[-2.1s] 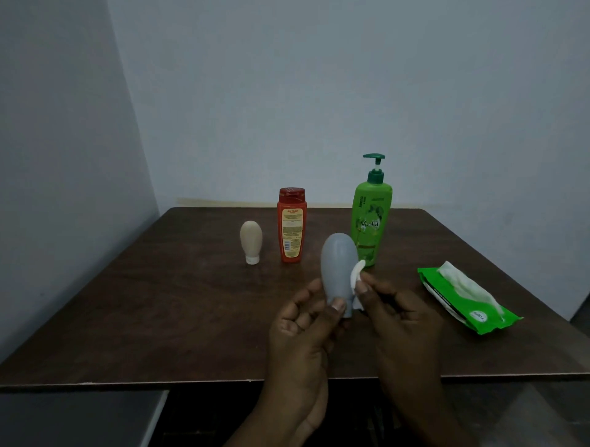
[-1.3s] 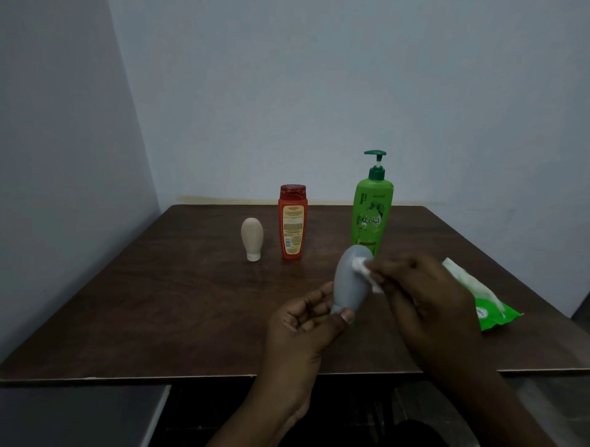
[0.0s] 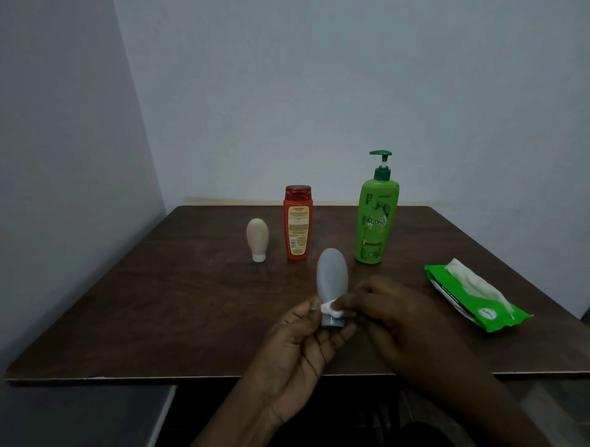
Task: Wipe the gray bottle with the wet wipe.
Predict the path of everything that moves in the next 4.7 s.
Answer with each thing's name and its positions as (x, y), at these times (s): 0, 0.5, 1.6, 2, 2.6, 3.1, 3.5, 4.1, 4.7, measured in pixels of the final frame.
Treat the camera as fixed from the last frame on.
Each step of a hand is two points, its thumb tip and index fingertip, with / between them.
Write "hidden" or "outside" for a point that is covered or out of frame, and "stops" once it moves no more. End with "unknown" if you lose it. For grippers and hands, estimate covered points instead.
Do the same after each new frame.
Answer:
gray squeeze bottle: (332, 284) (343, 287) (344, 275) (353, 282) (325, 267) (331, 271) (331, 277) (334, 268) (337, 269)
white wet wipe: (332, 310) (339, 290) (350, 290) (361, 257) (359, 292) (346, 297) (352, 301) (394, 291) (357, 299)
left hand: (324, 308)/(345, 297) (329, 307)/(347, 298) (331, 295)/(344, 281) (341, 296)/(347, 279) (326, 277)/(342, 279) (332, 283)/(335, 267) (339, 282)/(344, 269) (333, 273)/(338, 260) (336, 280)/(325, 249)
right hand: (367, 306)/(339, 289) (369, 296)/(341, 283) (370, 318)/(347, 291) (385, 282)/(364, 257) (381, 311)/(359, 288) (375, 310)/(354, 284) (375, 314)/(353, 292) (406, 290)/(394, 273) (381, 310)/(362, 289)

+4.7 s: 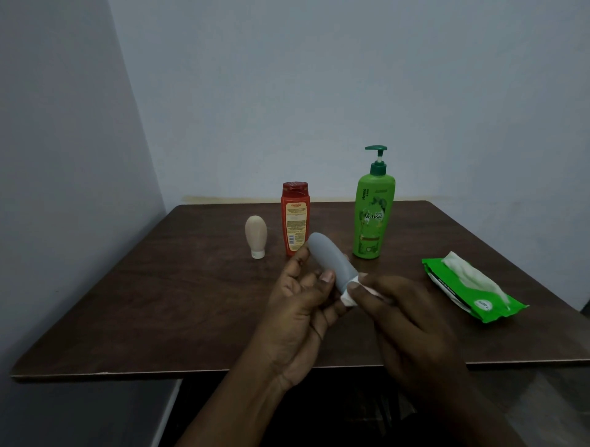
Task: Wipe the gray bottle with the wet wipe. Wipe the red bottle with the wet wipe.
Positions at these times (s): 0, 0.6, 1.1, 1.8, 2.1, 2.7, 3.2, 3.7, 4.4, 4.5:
gray squeeze bottle: (333, 264) (331, 271) (334, 272) (324, 276) (312, 259) (333, 270) (332, 242) (332, 232) stops
white wet wipe: (352, 293) (369, 296) (362, 278) (352, 271) (368, 292) (388, 290) (384, 294) stops
left hand: (332, 275)/(321, 244) (337, 280)/(327, 242) (326, 267)/(334, 257) (330, 270)/(337, 264) (322, 263)/(310, 237) (339, 291)/(330, 259) (337, 261)/(325, 241) (334, 251)/(324, 238) stops
right hand: (376, 303)/(357, 283) (374, 295)/(365, 275) (380, 290)/(367, 269) (372, 287)/(361, 265) (384, 296)/(370, 277) (394, 283)/(390, 273) (390, 289)/(386, 277) stops

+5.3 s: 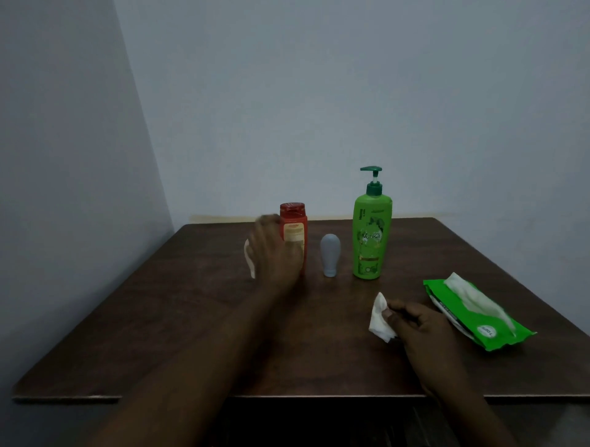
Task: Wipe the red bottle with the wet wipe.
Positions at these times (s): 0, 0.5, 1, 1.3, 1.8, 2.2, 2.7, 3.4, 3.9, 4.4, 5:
red shampoo bottle: (294, 238) (294, 242) (312, 268) (317, 301) (315, 316) (319, 319) (322, 323) stops
white wet wipe: (381, 318) (380, 319) (379, 319) (379, 319) (378, 319) (378, 319) (376, 320) (320, 306) (357, 302) (319, 308) (299, 314)
left hand: (297, 245)/(280, 216) (293, 239)/(278, 183) (304, 267)/(267, 228) (306, 307)/(269, 263) (279, 328)/(276, 308) (281, 336)/(278, 310) (279, 343)/(277, 313) stops
right hand: (385, 311)/(380, 302) (382, 313)/(375, 304) (382, 312)/(376, 304) (382, 313)/(378, 305) (382, 315)/(378, 304) (383, 314)/(377, 303) (381, 313)/(374, 300) (328, 316)/(318, 287) (371, 311)/(358, 290) (342, 320)/(329, 298) (320, 327)/(307, 299)

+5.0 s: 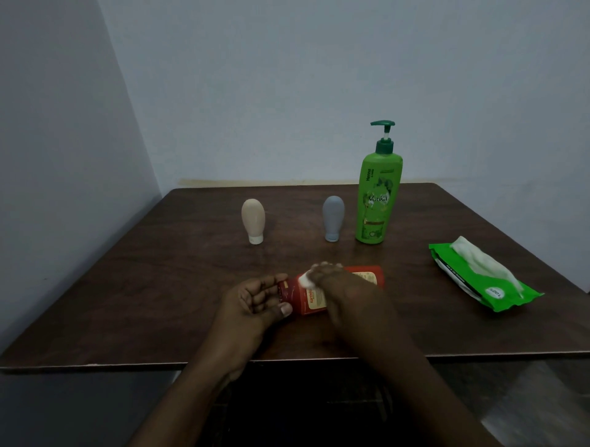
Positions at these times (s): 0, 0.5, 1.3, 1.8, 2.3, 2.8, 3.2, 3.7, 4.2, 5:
white wet wipe: (307, 278) (302, 277) (306, 274) (293, 306) (285, 286) (279, 285) (294, 289) (366, 268) (294, 284) (366, 278)
left hand: (288, 310)/(287, 277) (283, 307)/(285, 274) (284, 307)/(285, 276) (284, 306)/(285, 274) (287, 315)/(289, 277) (290, 315)/(292, 283) (294, 320)/(288, 281) (295, 319)/(289, 280) (294, 321)/(289, 281) (287, 300)/(287, 292)
right hand: (330, 291)/(316, 264) (320, 293)/(310, 271) (321, 286)/(310, 270) (305, 330)/(291, 308) (301, 301)/(285, 288) (294, 294)/(285, 287) (300, 314)/(287, 304) (374, 271)/(371, 268) (317, 291)/(301, 276) (375, 289)/(368, 278)

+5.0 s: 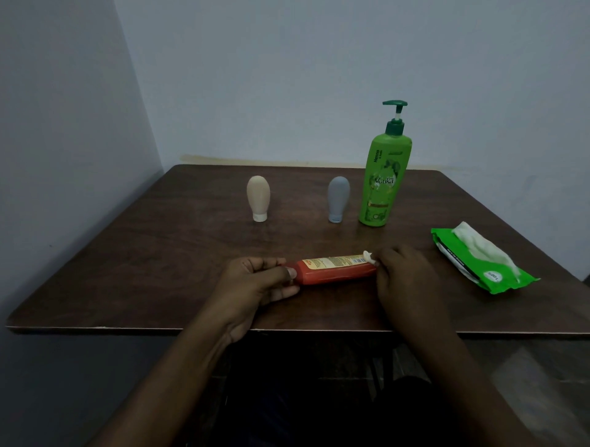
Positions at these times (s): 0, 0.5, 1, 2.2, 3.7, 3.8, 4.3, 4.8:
white wet wipe: (369, 257) (351, 267) (299, 280) hidden (315, 262) (297, 269) (340, 254) (341, 252)
left hand: (292, 275)/(291, 268) (293, 275)/(292, 275) (294, 278)/(294, 272) (301, 292)/(296, 258) (298, 293)/(296, 259) (298, 294)/(299, 261) (301, 297)/(294, 256) (302, 295)/(277, 235)
right hand: (377, 269)/(371, 257) (360, 280)/(353, 268) (318, 290)/(309, 281) (334, 268)/(324, 259) (324, 271)/(314, 262) (310, 274)/(299, 264) (350, 262)/(345, 251) (352, 247)/(355, 257)

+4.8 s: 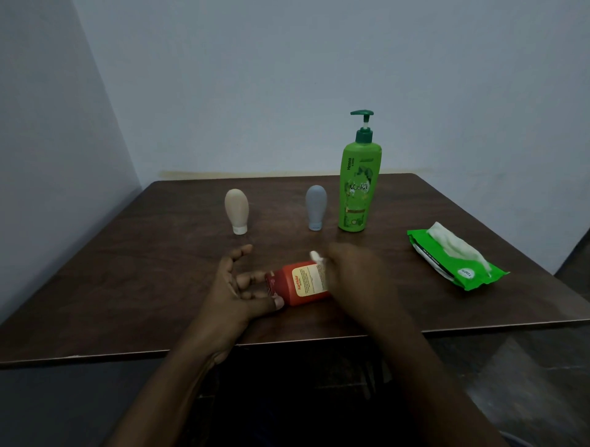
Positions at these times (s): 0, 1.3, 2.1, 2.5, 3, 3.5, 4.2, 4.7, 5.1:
red shampoo bottle: (318, 278) (318, 277) (316, 276) (310, 277) (306, 277) (313, 279) (315, 250) (312, 247) (309, 246)
white wet wipe: (318, 260) (275, 286) (350, 255) (339, 269) (323, 274) (348, 265) (315, 223) (357, 238) (359, 238)
left hand: (281, 306)/(254, 248) (275, 301)/(221, 233) (272, 300)/(234, 234) (281, 296)/(228, 232) (280, 286)/(216, 232) (282, 304)/(226, 229) (299, 245)/(243, 142) (341, 234)/(288, 128) (313, 253)/(279, 168)
right hand: (328, 254)/(332, 264) (285, 308)/(273, 292) (354, 250)/(356, 256) (352, 281)/(343, 267) (343, 279)/(332, 267) (357, 274)/(346, 260) (330, 227)/(319, 221) (366, 232)/(356, 225) (371, 233)/(363, 222)

